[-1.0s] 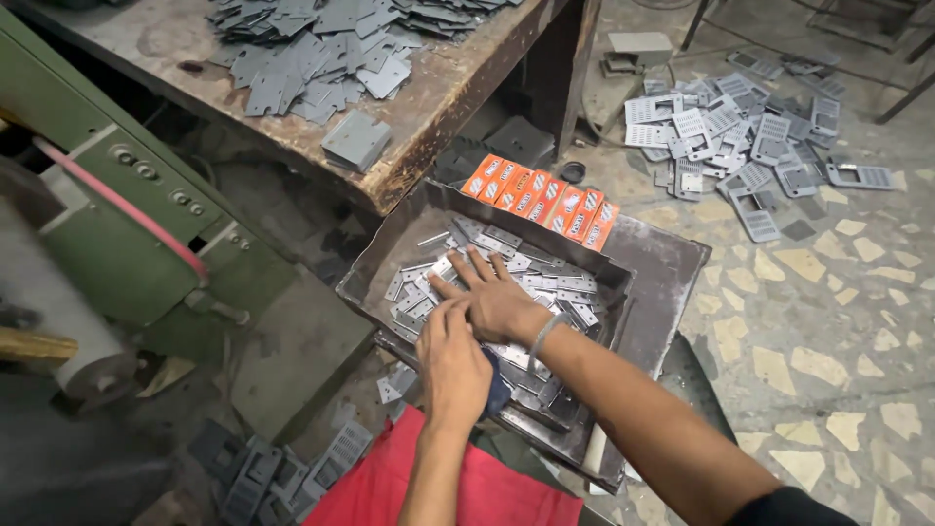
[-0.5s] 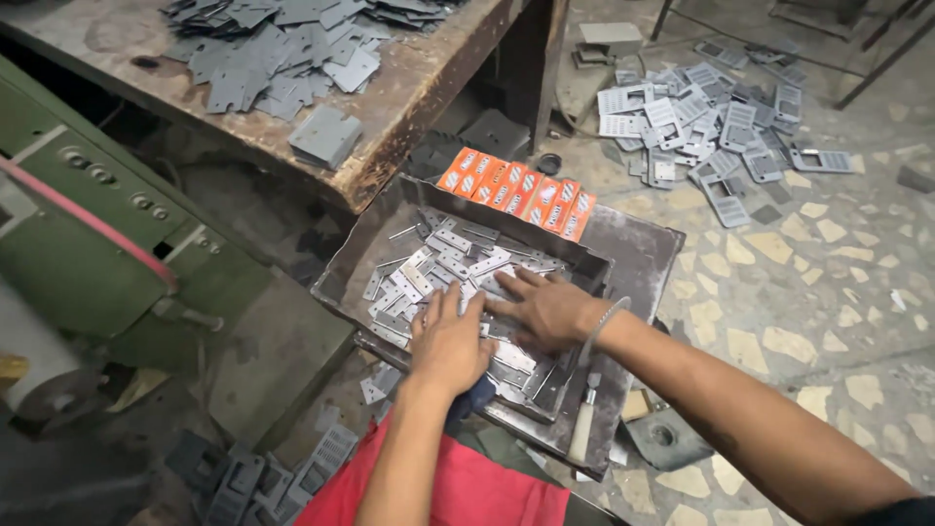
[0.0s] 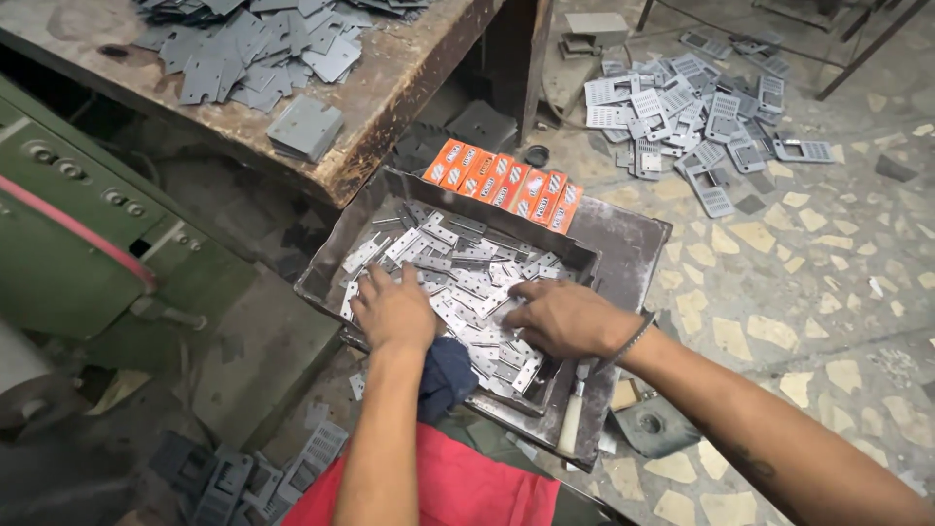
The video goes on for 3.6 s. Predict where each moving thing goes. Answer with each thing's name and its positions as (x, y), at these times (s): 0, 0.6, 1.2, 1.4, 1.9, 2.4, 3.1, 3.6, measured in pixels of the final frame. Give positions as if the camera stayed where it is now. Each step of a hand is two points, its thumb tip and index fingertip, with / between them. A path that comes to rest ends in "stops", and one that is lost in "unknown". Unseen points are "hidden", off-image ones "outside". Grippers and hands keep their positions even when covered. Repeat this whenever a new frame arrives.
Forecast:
pile of silver metal hinges: (460, 300) (456, 293) (460, 285) (458, 282) (457, 279) (456, 281) (455, 297) (452, 296)
left hand: (429, 297)/(407, 269) (435, 304)/(439, 274) (398, 272)/(397, 260) (401, 273)/(400, 259) (402, 271)/(400, 259) (403, 274)/(403, 263) (445, 298)/(428, 273) (478, 339)/(470, 304)
right hand: (524, 337)/(504, 326) (521, 287)/(494, 267) (429, 328)/(443, 302) (436, 325)/(448, 300) (429, 325)/(442, 301) (443, 306)/(449, 295) (518, 361)/(510, 310) (514, 316)/(511, 274)

